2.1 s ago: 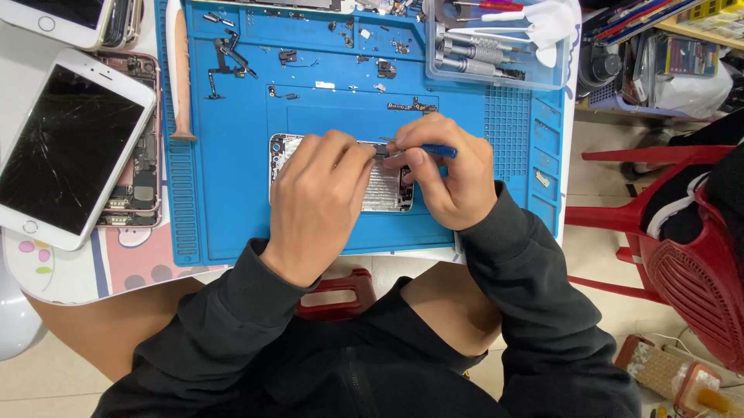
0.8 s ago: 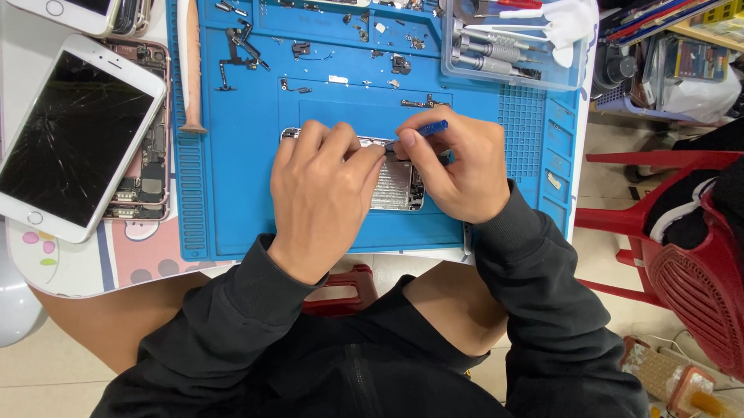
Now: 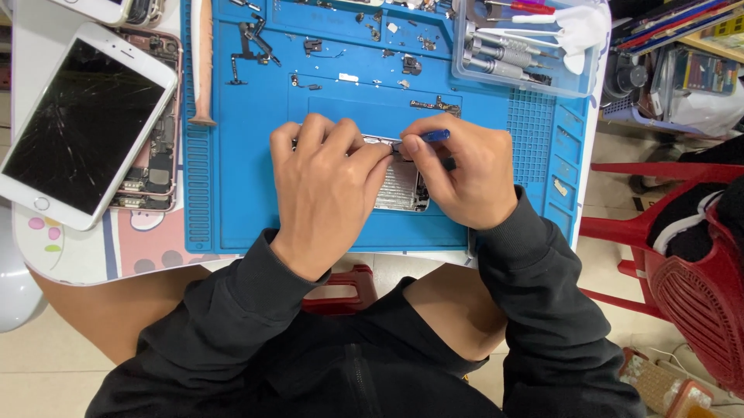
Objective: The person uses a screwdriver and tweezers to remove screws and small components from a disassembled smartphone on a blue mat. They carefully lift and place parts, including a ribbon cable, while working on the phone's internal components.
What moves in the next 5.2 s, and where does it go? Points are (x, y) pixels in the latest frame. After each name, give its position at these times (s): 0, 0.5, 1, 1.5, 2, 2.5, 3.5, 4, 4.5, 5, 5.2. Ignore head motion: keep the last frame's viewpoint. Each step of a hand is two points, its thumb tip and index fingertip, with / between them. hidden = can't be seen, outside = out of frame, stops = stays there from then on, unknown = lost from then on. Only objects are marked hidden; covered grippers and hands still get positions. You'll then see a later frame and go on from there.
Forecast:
blue precision screwdriver: (425, 138) (413, 133) (410, 129) hidden hidden hidden hidden hidden hidden hidden hidden
left hand: (387, 144)/(382, 154) (383, 145)/(378, 154) (384, 144)/(376, 156) (385, 146)/(378, 153) (382, 143)/(379, 154) (385, 144)/(380, 152) (384, 145)/(377, 156) (382, 142)/(378, 153) (384, 146)/(381, 152) (383, 145)/(367, 160) (382, 145)/(363, 162)
right hand: (412, 138)/(406, 136) (398, 131)/(394, 133) (385, 116)/(383, 110) (399, 103)/(383, 113) (398, 114)/(391, 107) (405, 108)/(382, 110) (401, 118)/(388, 107) (414, 117)/(389, 111) (408, 113)/(388, 117) (380, 125)/(373, 122) (378, 118)/(373, 123)

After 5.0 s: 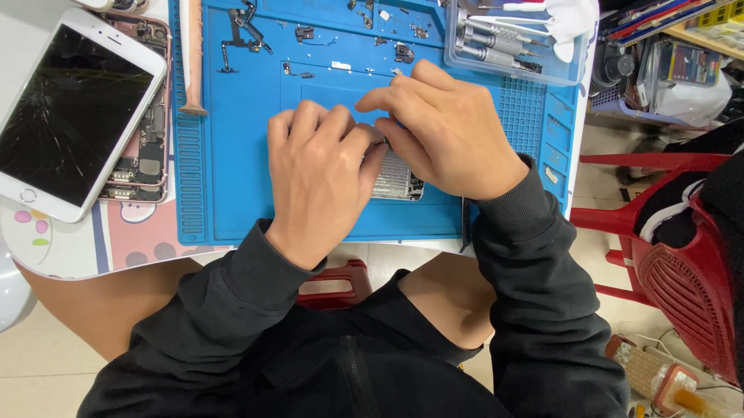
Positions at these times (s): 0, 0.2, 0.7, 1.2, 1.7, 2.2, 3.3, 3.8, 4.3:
blue precision screwdriver: hidden hidden (414, 116) (414, 120) (404, 119) (473, 95) (426, 145) (430, 136) (434, 134)
open silver phone housing: (353, 160) (352, 162) (351, 161) (352, 160) (353, 161) (353, 157) (347, 201) (371, 196) (370, 202)
left hand: (379, 133)/(363, 148) (378, 133)/(360, 150) (379, 137)/(368, 143) (379, 140)/(368, 142) (379, 137)/(367, 147) (348, 133)/(338, 117) (342, 163)/(354, 147) (366, 207)/(391, 166) (359, 191)/(393, 169)
right hand: (376, 112)/(369, 109) (374, 105)/(369, 110) (384, 105)/(374, 106) (382, 105)/(379, 99) (382, 107)/(376, 105) (497, 101)/(471, 99) (400, 161)/(403, 157) (414, 150)/(414, 157) (418, 150)/(417, 156)

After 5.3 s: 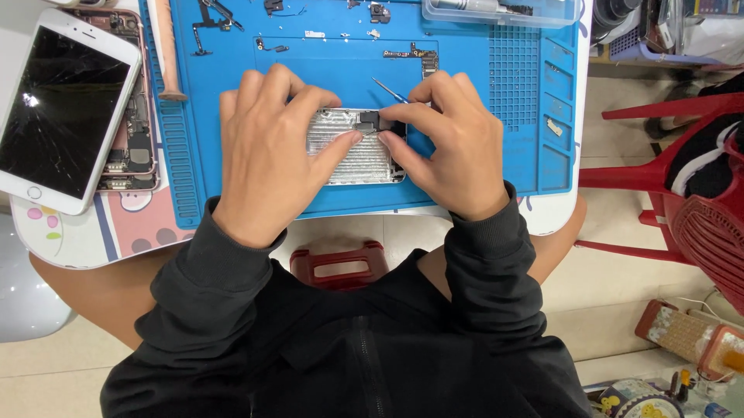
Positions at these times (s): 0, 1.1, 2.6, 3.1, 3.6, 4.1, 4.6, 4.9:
blue precision screwdriver: (406, 102) (400, 94) (387, 114) (373, 110) (386, 95) (389, 96) (381, 101) (371, 107)
left hand: (359, 132)/(333, 107) (372, 127)/(349, 111) (366, 128)/(355, 106) (359, 126)/(345, 111) (358, 129)/(351, 109) (357, 130)/(346, 141) (354, 132)/(342, 137) (355, 133)/(343, 135)
right hand: (383, 123)/(386, 114) (384, 128)/(387, 109) (395, 113)/(392, 135) (387, 112)/(388, 134) (380, 122)/(383, 110) (374, 124)/(384, 113) (374, 122)/(377, 118) (367, 118)/(371, 126)

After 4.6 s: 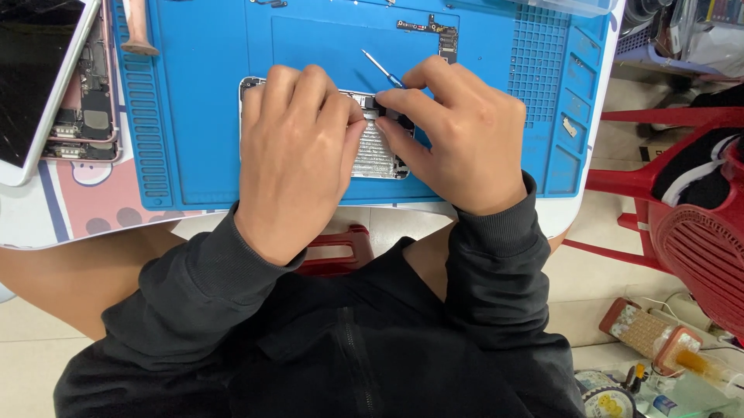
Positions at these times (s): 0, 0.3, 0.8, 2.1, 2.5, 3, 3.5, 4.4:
blue precision screwdriver: (394, 80) (382, 87) (373, 91) outside outside outside hidden hidden
curved metal tweezers: hidden hidden hidden (468, 163) (473, 159) (508, 137) (424, 138) (412, 131)
left hand: (357, 113)/(343, 118) (357, 115)/(345, 116) (354, 115)/(338, 118) (364, 116)/(361, 124) (360, 126)/(360, 126) (358, 118)/(358, 118) (356, 119)/(349, 131) (349, 113)/(347, 132)
right hand: (381, 103)/(385, 100) (374, 98)/(378, 108) (370, 97)/(382, 113) outside (451, 145)/(487, 154) (516, 137)/(484, 118) (409, 139)/(413, 133) (398, 132)/(405, 131)

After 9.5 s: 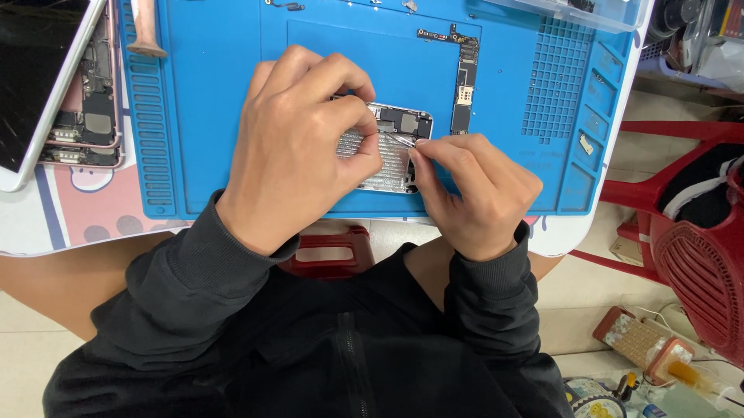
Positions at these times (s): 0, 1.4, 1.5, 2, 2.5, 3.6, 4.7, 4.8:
curved metal tweezers: (429, 151) (447, 162) (461, 163) (480, 161) (456, 163) (454, 154) stops
left hand: (365, 120)/(358, 138) (376, 124)/(375, 130) (377, 117)/(376, 127) (367, 191)/(375, 120) (371, 190)/(373, 124) (372, 187)/(377, 136) (375, 186)/(387, 130) (376, 185)/(385, 131)
right hand: (412, 143)/(421, 148) (433, 146)/(434, 152) (441, 144)/(447, 138) (470, 157)/(462, 147) (442, 154)/(440, 148) (441, 144)/(439, 144) (435, 145)/(436, 138) (434, 146)/(434, 139)

